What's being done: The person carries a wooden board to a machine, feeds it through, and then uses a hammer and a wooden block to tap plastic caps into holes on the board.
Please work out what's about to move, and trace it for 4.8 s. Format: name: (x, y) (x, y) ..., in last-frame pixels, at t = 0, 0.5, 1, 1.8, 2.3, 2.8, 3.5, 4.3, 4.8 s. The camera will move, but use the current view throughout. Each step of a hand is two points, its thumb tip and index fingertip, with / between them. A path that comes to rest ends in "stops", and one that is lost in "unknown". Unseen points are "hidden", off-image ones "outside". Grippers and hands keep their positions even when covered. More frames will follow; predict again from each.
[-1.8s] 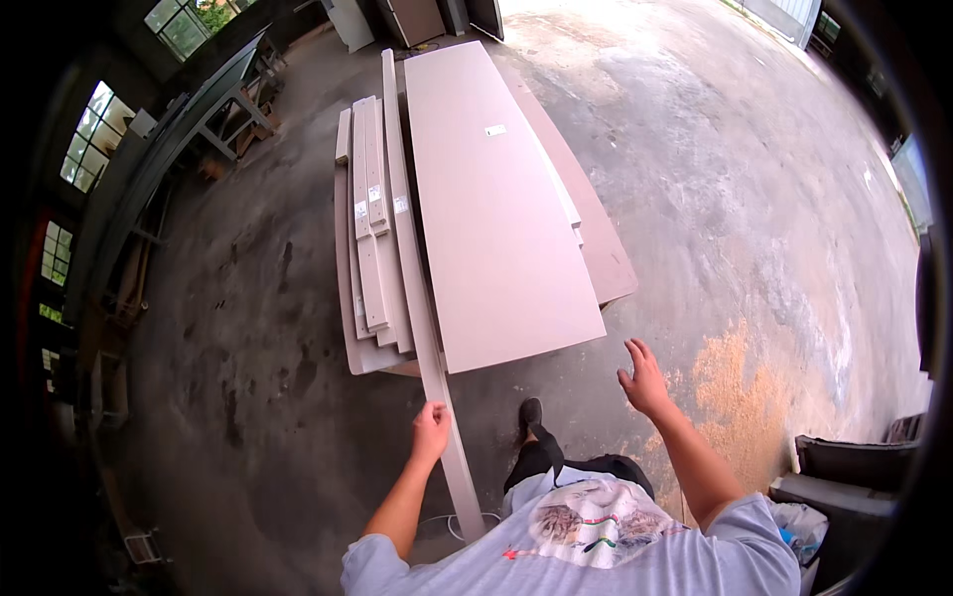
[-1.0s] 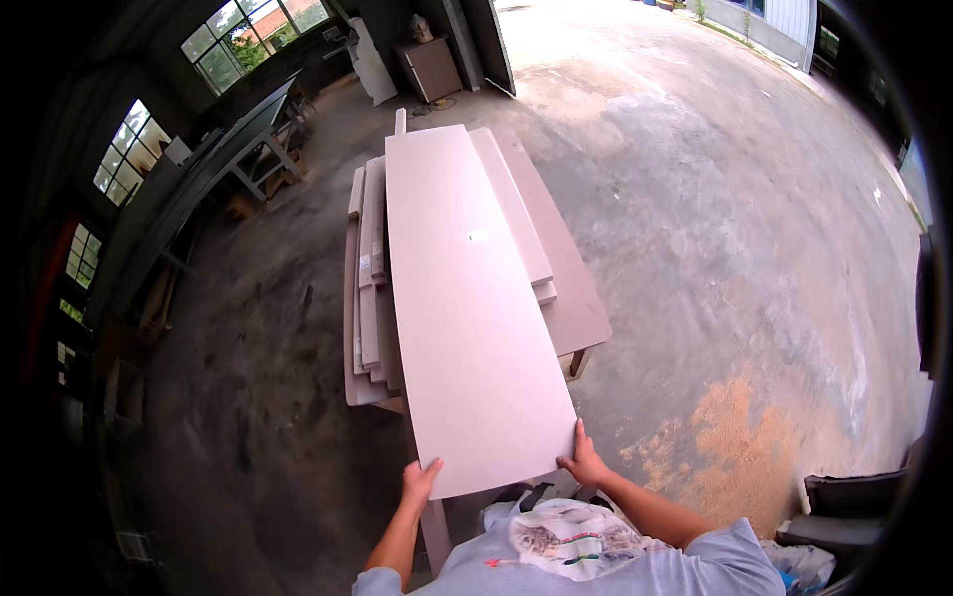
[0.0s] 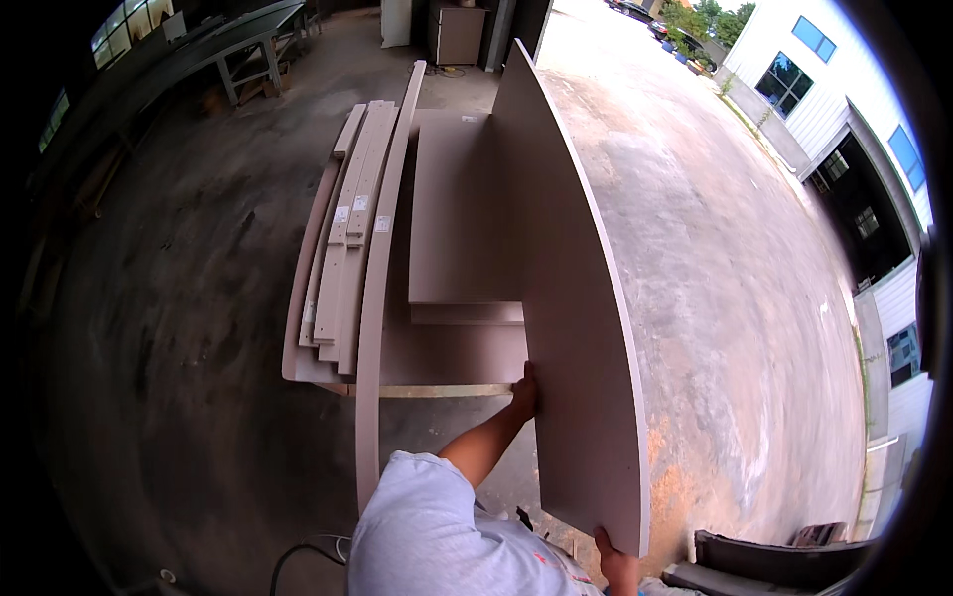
large pale wooden board: (573, 298) (596, 502) outside outside hidden hidden hidden outside outside
left hand: (528, 360)/(541, 374) (588, 352)/(600, 367) outside outside outside outside outside outside unknown
right hand: (596, 536)/(609, 521) outside outside unknown

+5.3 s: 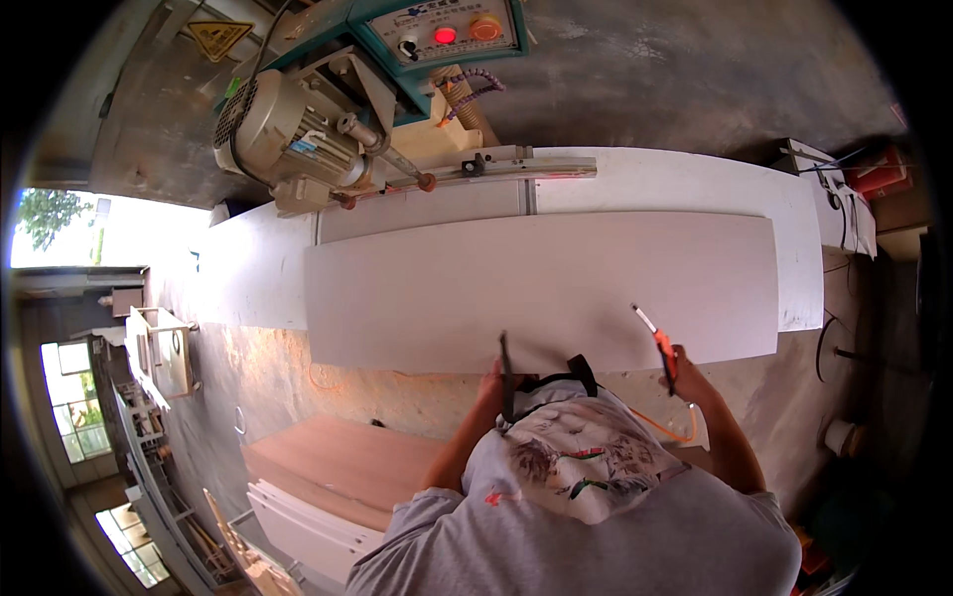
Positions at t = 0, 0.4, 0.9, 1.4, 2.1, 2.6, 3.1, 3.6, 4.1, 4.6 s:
large pale wooden board: (543, 291) (553, 285) (530, 285) (560, 269) (555, 244) (557, 241) (545, 239) (543, 247) (553, 253) (553, 253)
orange air blow gun: (664, 347) (632, 359) (626, 388) (636, 341) (666, 310) (664, 305) (656, 301) (579, 337) (579, 311) (582, 318)
left hand: (515, 366)/(514, 360) (443, 357)/(451, 351) (359, 337)/(375, 340) (391, 345)/(373, 340) (400, 329)/(379, 285) (402, 329)/(382, 286) (400, 324)/(380, 284) (490, 330)/(493, 285) stops
right hand: (665, 372)/(670, 353) (636, 388)/(638, 382) (631, 412)/(631, 412) (638, 358)/(640, 358) (657, 324)/(655, 324) (656, 320)/(652, 322) (650, 312)/(644, 317) (588, 350)/(587, 343) (587, 326)/(589, 326) (590, 332)/(594, 332)

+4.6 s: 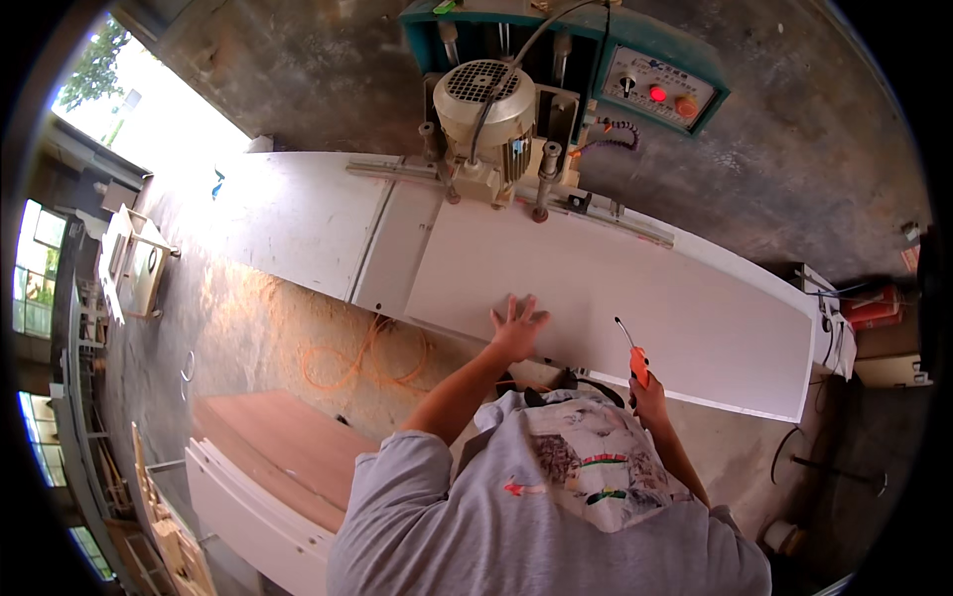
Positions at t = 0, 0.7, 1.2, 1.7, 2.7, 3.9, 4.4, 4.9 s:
large pale wooden board: (615, 305) (612, 310) (594, 315) (502, 318) (488, 272) (500, 279) stops
orange air blow gun: (637, 365) (594, 384) (688, 412) (648, 409) (636, 354) (637, 350) (642, 360) (655, 364)
left hand: (533, 352)/(545, 314) (434, 335)/(407, 340) (452, 351)/(456, 357) (415, 342)/(375, 342) (415, 291)/(372, 307) (496, 348)/(499, 300) (495, 349)/(497, 300) (505, 354)/(493, 300)
right hand: (632, 380)/(634, 381) (599, 396)/(600, 384) (679, 425)/(675, 418) (636, 418)/(630, 416) (630, 365)/(626, 373) (633, 358)/(632, 369) (639, 369)/(639, 380) (662, 375)/(662, 375)

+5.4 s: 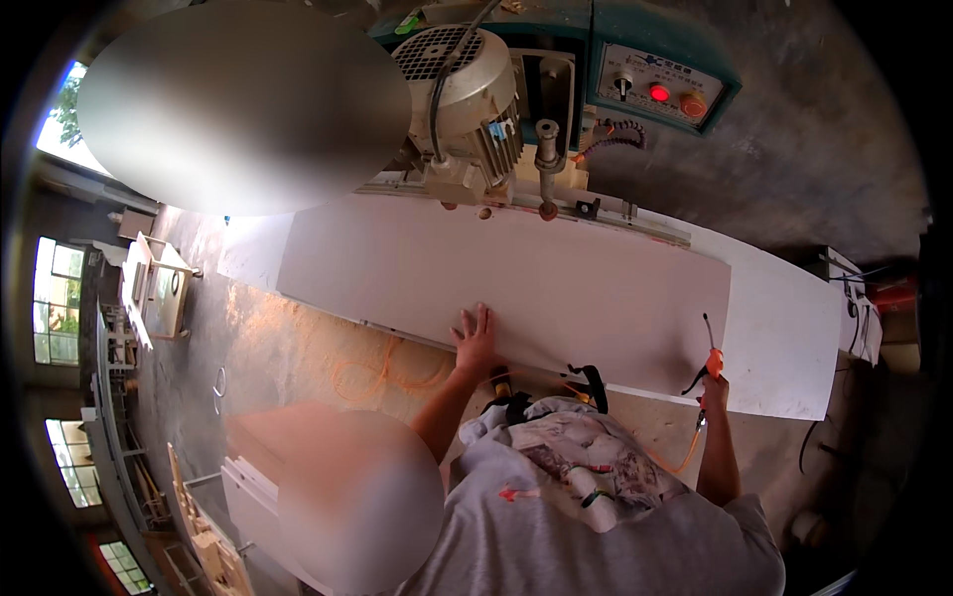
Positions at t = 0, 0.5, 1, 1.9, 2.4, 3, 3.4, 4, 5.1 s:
large pale wooden board: (509, 286) (421, 268) (380, 259) (374, 264) (378, 252) (372, 258) (376, 260) (376, 260) (346, 280)
orange air blow gun: (713, 364) (567, 338) (533, 341) (535, 347) (543, 354) (582, 355) (597, 357) (599, 383) (542, 366)
left hand: (504, 359)/(486, 310) (418, 339)/(416, 289) (391, 333)/(391, 285) (396, 332)/(396, 288) (429, 288)/(407, 260) (479, 354)/(472, 300) (478, 350)/(469, 299) (541, 344)/(546, 312) (415, 328)/(426, 344)
right hand: (703, 374)/(701, 377) (563, 357)/(568, 349) (530, 357)/(538, 340) (534, 365)/(549, 338) (538, 367)/(551, 340) (572, 361)/(568, 361) (590, 366)/(595, 378) (593, 393)/(600, 388) (537, 374)/(543, 374)

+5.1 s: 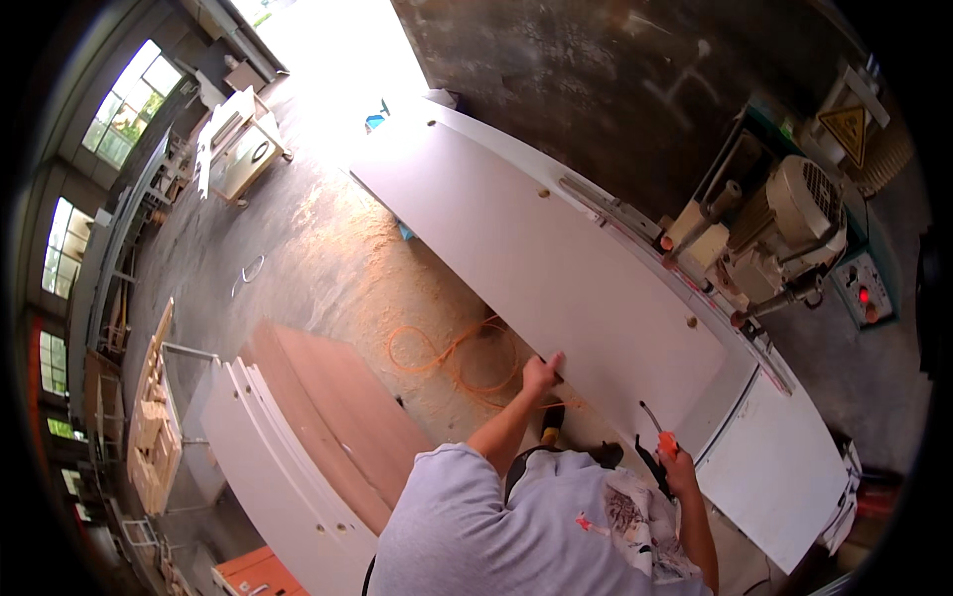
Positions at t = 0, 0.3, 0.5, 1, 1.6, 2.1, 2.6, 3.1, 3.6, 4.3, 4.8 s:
large pale wooden board: (529, 268) (543, 312) (557, 330) (529, 396) (429, 499) (374, 484) (350, 564) (323, 566) (331, 579) (350, 573) (350, 573)
orange air blow gun: (666, 443) (705, 487) (720, 487) (753, 483) (730, 482) (655, 507) outside (502, 566) (404, 568) (329, 549) (415, 408)
left hand: (561, 350)/(557, 369) (557, 387)/(563, 390) (550, 386)/(554, 384) (545, 469)/(542, 454) (472, 548)/(476, 536) (493, 547)/(499, 538) outside outside outside outside outside
right hand: (662, 448)/(659, 448) (717, 465)/(707, 472) (737, 461)/(730, 462) (764, 449)/(752, 445) (739, 446)/(728, 438) (642, 485)/(632, 478) outside (513, 576)/(506, 568) (415, 576)/(393, 568) (333, 543)/(323, 539) (430, 417)/(433, 409)

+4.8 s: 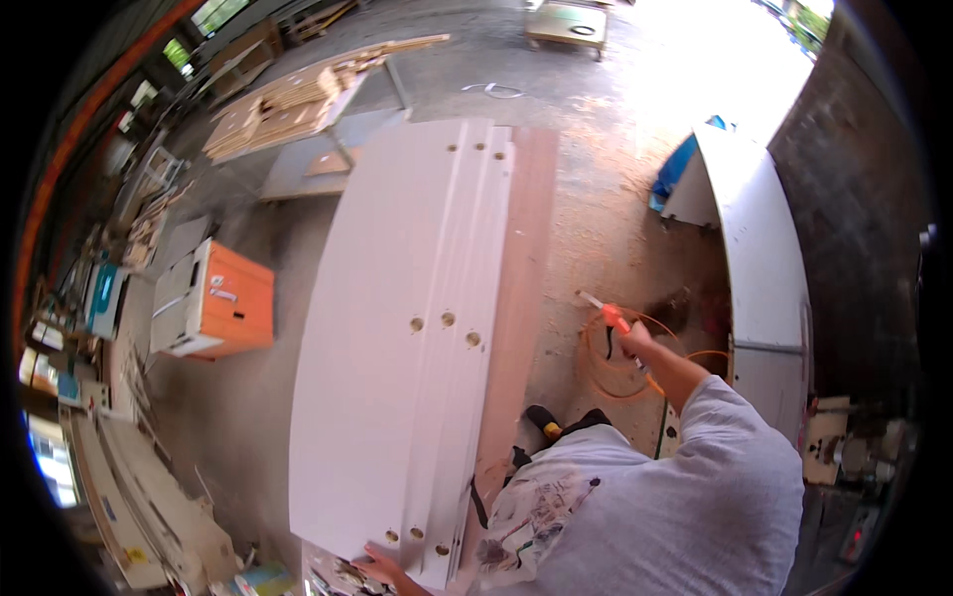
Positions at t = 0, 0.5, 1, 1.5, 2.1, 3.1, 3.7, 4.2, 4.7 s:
orange air blow gun: (614, 319) (736, 224) hidden hidden hidden hidden hidden hidden hidden
wooden-handled hammer: outside outside outside outside outside (370, 587) (390, 511) (420, 500) (419, 522)
small white plastic plug: hidden hidden hidden hidden hidden (384, 578) (384, 536) (395, 529) (404, 522)
left hand: (364, 545)/(345, 562) (364, 548)/(348, 561) (423, 564)/(404, 572) (433, 582)/(434, 587) outside (388, 575)/(392, 575) (389, 535)/(395, 540) (394, 534)/(391, 532) (406, 526)/(403, 527)
right hand: (619, 336)/(624, 333) (664, 355)/(683, 328) (460, 386)/(432, 364) (476, 496)/(448, 488) (465, 521)/(447, 515) (425, 574)/(420, 569) (431, 506)/(433, 503) (454, 494)/(451, 492) (456, 507)/(430, 505)

